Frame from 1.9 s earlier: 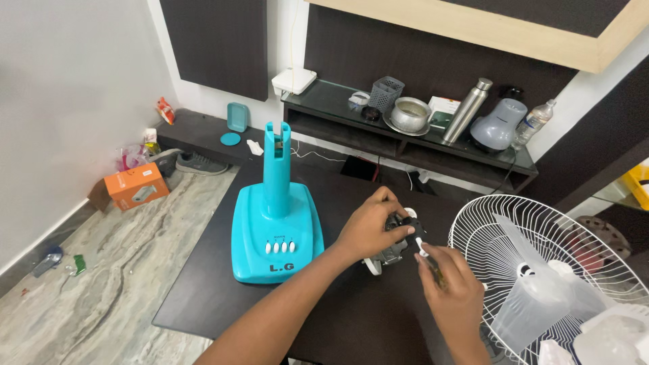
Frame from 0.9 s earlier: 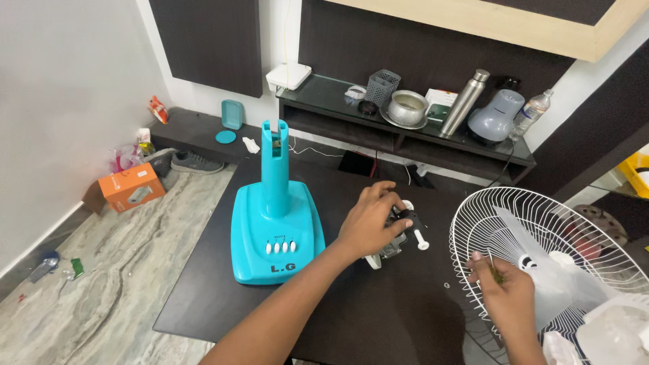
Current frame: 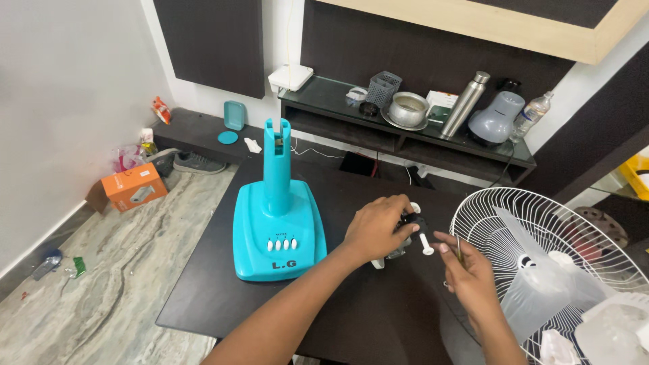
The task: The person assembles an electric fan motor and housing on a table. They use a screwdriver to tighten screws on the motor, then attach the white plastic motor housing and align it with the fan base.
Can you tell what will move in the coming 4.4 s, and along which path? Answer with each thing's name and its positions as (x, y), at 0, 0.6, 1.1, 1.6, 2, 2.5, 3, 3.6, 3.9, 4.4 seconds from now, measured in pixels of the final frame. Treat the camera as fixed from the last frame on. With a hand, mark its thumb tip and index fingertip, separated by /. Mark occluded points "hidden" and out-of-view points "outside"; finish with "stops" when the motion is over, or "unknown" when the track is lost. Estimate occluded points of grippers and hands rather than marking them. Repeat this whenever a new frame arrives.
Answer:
metal fan motor with white front plate: (396, 246) (397, 249) (393, 244) (376, 246) (383, 238) (381, 237) (377, 234) (374, 237) (368, 233) (367, 239)
white plastic motor housing: (615, 331) (628, 340) (638, 325) (542, 286) (479, 282) (474, 271) (460, 255) (451, 242) (431, 249) (439, 244)
yellow-handled screwdriver: (460, 257) hidden hidden hidden (532, 284) hidden hidden hidden hidden hidden
left hand: (416, 228)/(407, 213) (414, 228)/(406, 210) (416, 219)/(410, 189) (394, 225)/(392, 207) (381, 208)/(369, 206) (371, 205)/(363, 208) (361, 204)/(361, 200) (356, 241)/(364, 211) (369, 243)/(364, 215) (358, 257)/(364, 216)
right hand: (443, 248)/(436, 236) (611, 319)/(633, 318) (617, 328)/(632, 326) (576, 298)/(588, 288) (511, 285)/(511, 267) (506, 271)/(512, 260) (489, 257)/(494, 247) (480, 253)/(480, 241) (462, 247)/(462, 241) (470, 249)/(472, 234)

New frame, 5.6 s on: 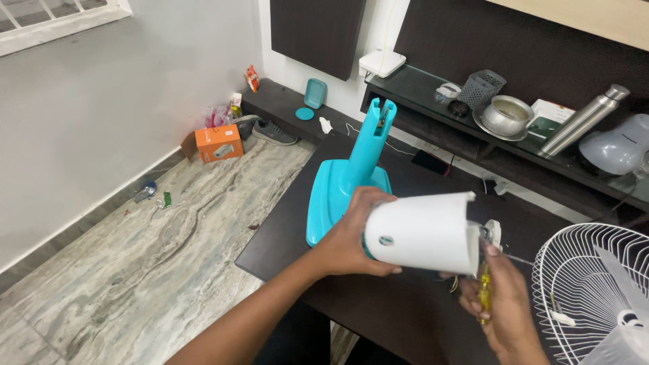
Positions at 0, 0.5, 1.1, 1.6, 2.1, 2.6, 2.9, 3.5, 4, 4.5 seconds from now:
metal fan motor with white front plate: (487, 239) (487, 239) (473, 235) (465, 242) (465, 242) (465, 257) (459, 266) (455, 269) (455, 269) (458, 279)
white plastic motor housing: (424, 234) (345, 193) (364, 212) (368, 214) (371, 214) (375, 215) (376, 213) (386, 215) (392, 203) (456, 222)
yellow-handled screwdriver: (485, 289) (509, 269) (503, 260) (496, 258) (495, 255) (496, 270) (492, 279) (522, 319) (496, 346) (492, 328)
left hand: (396, 270)/(395, 198) (328, 226)/(316, 172) (341, 224)/(332, 180) (345, 218)/(335, 181) (348, 219)/(341, 182) (354, 217)/(344, 181) (356, 215)/(344, 179) (368, 217)/(356, 178) (368, 218)/(354, 172) (397, 210)/(415, 207)
right hand: (488, 251)/(458, 246) (481, 251)/(510, 236) (462, 248)/(491, 226) (455, 259)/(484, 224) (456, 265)/(484, 221) (456, 282)/(486, 234) (449, 287)/(483, 242) (480, 304)/(526, 270) (492, 285)/(506, 282) (481, 279)/(491, 276)

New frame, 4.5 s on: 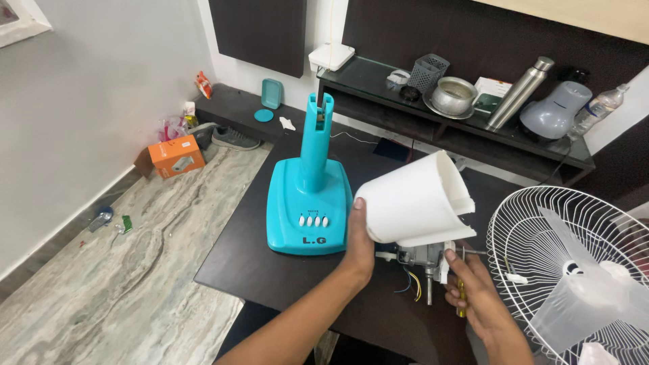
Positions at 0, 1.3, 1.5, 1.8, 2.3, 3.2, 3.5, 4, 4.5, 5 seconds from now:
metal fan motor with white front plate: (426, 255) (424, 259) (431, 252) (451, 249) (511, 256) (505, 254) (522, 247) (562, 255) (514, 274) (475, 267)
white plastic motor housing: (414, 202) (414, 203) (406, 194) (337, 208) (378, 230) (410, 226) (419, 248) (435, 250) (429, 266) (415, 267)
yellow-handled screwdriver: (461, 297) (449, 297) (450, 297) (464, 295) (515, 304) (509, 301) (526, 298) (565, 306) hidden hidden
left hand: (356, 199)/(376, 193) (352, 201)/(383, 196) (341, 189)/(365, 183) (291, 174)/(298, 167) (339, 233)/(341, 207) (422, 235)/(402, 215) (429, 268)/(396, 190) (407, 292)/(422, 214) (408, 300)/(417, 228) (411, 305)/(414, 229)
right hand: (445, 252)/(456, 248) (436, 255)/(445, 240) (450, 254)/(456, 244) (472, 261)/(476, 239) (540, 282)/(535, 246) (541, 268)/(524, 254) (550, 261)/(552, 247) (585, 277)/(602, 260) (531, 317)/(538, 224) (474, 316)/(467, 214)

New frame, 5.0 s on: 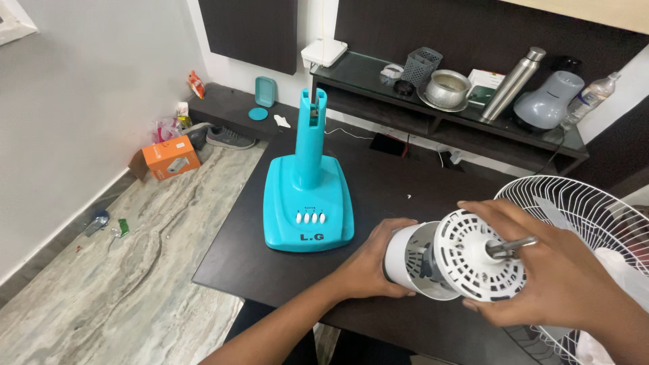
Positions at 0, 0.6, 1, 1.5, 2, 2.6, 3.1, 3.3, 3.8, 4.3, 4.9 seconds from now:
metal fan motor with white front plate: (475, 257) (456, 262) (467, 258) (459, 259) (456, 257) (484, 287) (454, 260) (446, 262) (435, 246) (429, 237) (425, 231)
white plastic motor housing: (416, 260) (414, 262) (419, 260) (416, 259) (416, 257) (433, 277) (414, 263) (407, 262) (407, 255) (403, 244) (399, 250)
left hand: (413, 297)/(413, 222) (414, 304)/(420, 225) (413, 302)/(417, 225) (413, 300)/(417, 223) (419, 301)/(409, 221) (406, 311)/(414, 236) (409, 302)/(404, 239) (407, 299)/(403, 233) (435, 291)/(401, 211) (437, 277)/(402, 201) (434, 279)/(382, 199)
right hand: (475, 305)/(464, 205) (454, 311)/(449, 219) (456, 304)/(465, 214) (441, 302)/(456, 215) (440, 296)/(457, 212) (456, 310)/(488, 254) (431, 292)/(456, 236) (422, 297)/(446, 228) (413, 276)/(433, 217) (407, 258)/(430, 209) (417, 273)/(441, 217)

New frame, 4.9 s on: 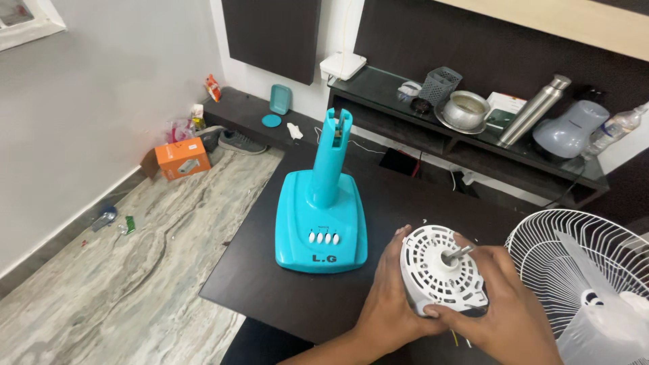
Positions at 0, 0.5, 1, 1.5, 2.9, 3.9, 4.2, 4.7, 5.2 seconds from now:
white plastic motor housing: (416, 286) (410, 281) (415, 290) (405, 285) (426, 306) (426, 301) (420, 308) (423, 311) (423, 316)
left hand: (451, 321)/(400, 230) (442, 315)/(408, 241) (437, 326)/(425, 246) (426, 315)/(394, 227) (420, 306)/(427, 222) (406, 306)/(434, 233) (447, 312)/(440, 235) (436, 316)/(445, 247) (430, 319)/(447, 251)
right hand: (433, 311)/(461, 252) (435, 328)/(450, 239) (422, 310)/(452, 230) (432, 313)/(445, 229) (430, 298)/(461, 266) (449, 307)/(453, 264) (455, 299)/(448, 261) (449, 314)/(458, 271) (445, 317)/(459, 264)

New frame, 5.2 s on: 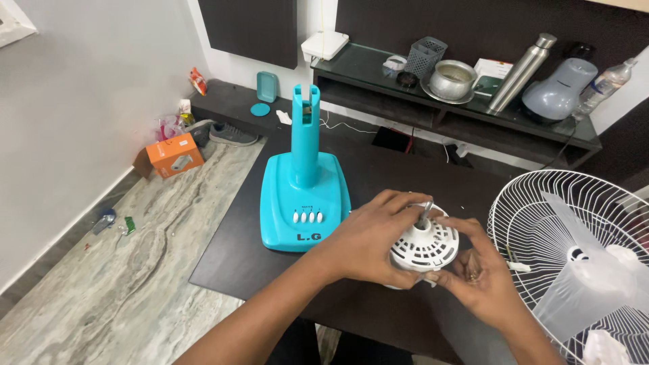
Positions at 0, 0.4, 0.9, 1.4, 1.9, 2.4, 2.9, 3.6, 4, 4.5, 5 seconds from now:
metal fan motor with white front plate: (423, 240) (417, 242) (417, 236) (420, 239) (416, 230) (400, 208) (393, 222) (404, 218) (403, 215) stops
white plastic motor housing: (406, 278) (396, 278) (397, 277) (398, 277) (396, 270) (410, 260) (414, 265) (431, 259) (429, 258) (427, 254) (431, 234)
yellow-handled screwdriver: (474, 276) (462, 279) (455, 277) (461, 279) (462, 274) (448, 263) (434, 253) (449, 230) (445, 227) (452, 231) (460, 235)
left hand: (410, 280)/(424, 213) (397, 283)/(429, 212) (410, 277)/(422, 199) (410, 272)/(425, 201) (409, 265)/(424, 201) (408, 225)/(404, 196) (411, 249)/(379, 202) (415, 236)/(411, 209) (410, 225)/(409, 209) (413, 236)/(413, 207) (411, 251)/(402, 182)
right hand: (429, 278)/(440, 227) (426, 281)/(441, 228) (425, 272)/(428, 224) (425, 270)/(431, 229) (421, 263)/(438, 212) (412, 255)/(442, 186) (396, 282)/(425, 220) (417, 264)/(428, 214) (416, 259)/(424, 213) (412, 253)/(437, 208) (420, 247)/(452, 203)

